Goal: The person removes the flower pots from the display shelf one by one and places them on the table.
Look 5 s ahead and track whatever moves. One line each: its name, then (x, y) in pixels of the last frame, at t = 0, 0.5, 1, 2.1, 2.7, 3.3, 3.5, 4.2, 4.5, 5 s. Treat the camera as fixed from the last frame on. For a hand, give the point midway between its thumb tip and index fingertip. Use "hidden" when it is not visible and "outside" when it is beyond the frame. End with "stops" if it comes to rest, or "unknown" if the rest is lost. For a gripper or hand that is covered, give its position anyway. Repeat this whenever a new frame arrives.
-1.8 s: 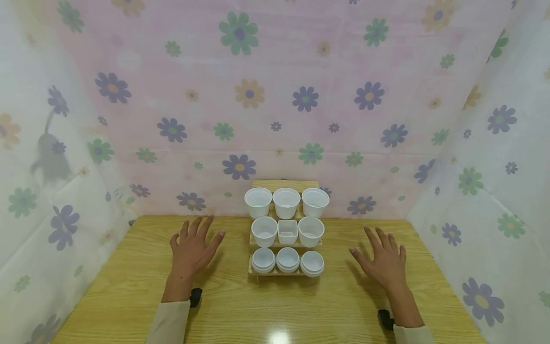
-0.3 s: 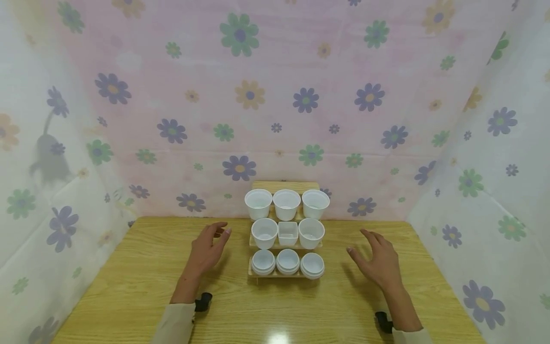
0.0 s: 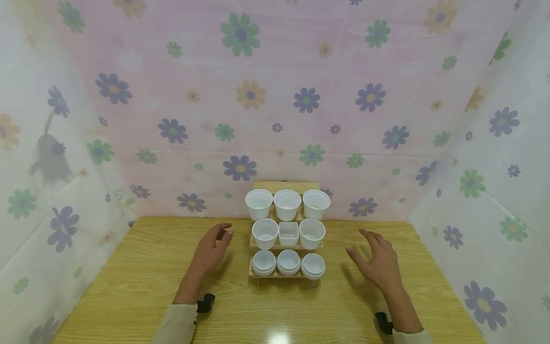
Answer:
left hand: (227, 227) (234, 228) (240, 232) (247, 236) stops
right hand: (348, 239) (345, 239) (340, 239) (327, 245) (316, 255) (309, 264) stops

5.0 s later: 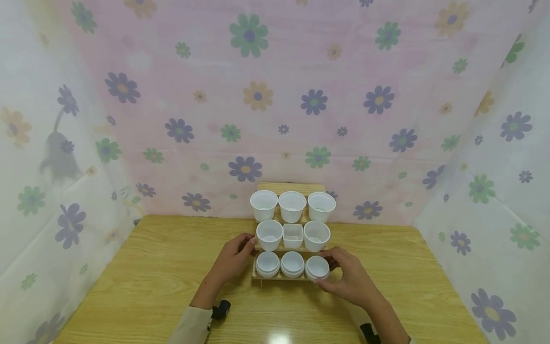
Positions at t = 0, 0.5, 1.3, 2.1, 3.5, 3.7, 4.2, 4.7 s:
small round white flower pot: (317, 269) (318, 268) (320, 268) (318, 269) (306, 271) (304, 272) (302, 273) (296, 271)
right hand: (311, 269) (312, 269) (314, 270) (312, 270) (300, 272) (298, 274) (296, 274) (291, 273)

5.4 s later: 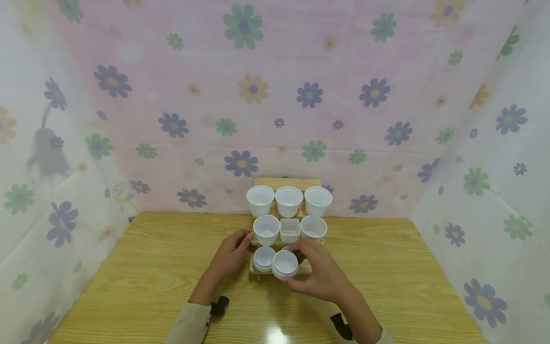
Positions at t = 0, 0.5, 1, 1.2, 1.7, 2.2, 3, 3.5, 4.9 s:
small round white flower pot: (285, 265) (282, 266) (279, 266) (277, 267) (274, 268) (271, 273) (268, 277) (266, 279) (264, 285)
right hand: (279, 266) (276, 268) (274, 268) (272, 269) (269, 271) (265, 275) (262, 280) (261, 282) (257, 287)

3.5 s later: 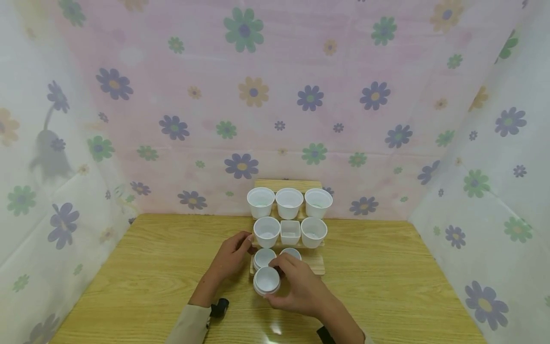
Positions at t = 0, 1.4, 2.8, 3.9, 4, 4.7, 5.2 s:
small round white flower pot: (266, 281) (264, 287) (264, 292) (263, 298) (263, 298) (263, 296) (264, 293)
right hand: (261, 283) (258, 289) (257, 292) (256, 300) (256, 300) (256, 297) (256, 293)

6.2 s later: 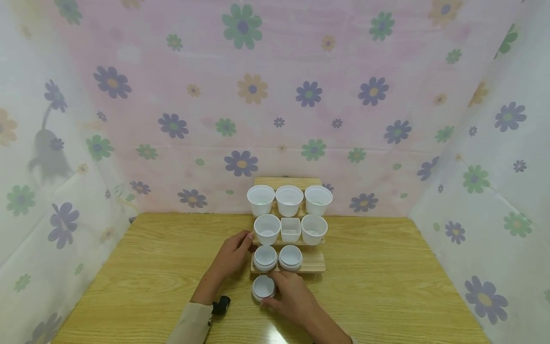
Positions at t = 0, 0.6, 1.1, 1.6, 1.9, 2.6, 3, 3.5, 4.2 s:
right hand: (257, 289) (259, 291) (260, 288) (268, 277) (273, 272) (281, 264) (283, 261) stops

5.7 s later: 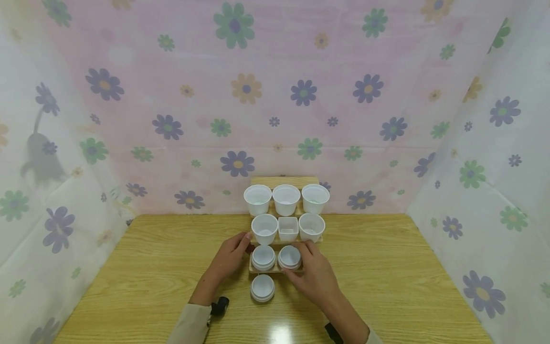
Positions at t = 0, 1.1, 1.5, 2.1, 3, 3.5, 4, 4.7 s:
small round white flower pot: (290, 258) (291, 263) (290, 267) (291, 271) (290, 274) (288, 278) (289, 281) (289, 287)
right hand: (281, 258) (282, 263) (283, 267) (284, 271) (284, 274) (282, 279) (284, 284) (283, 288)

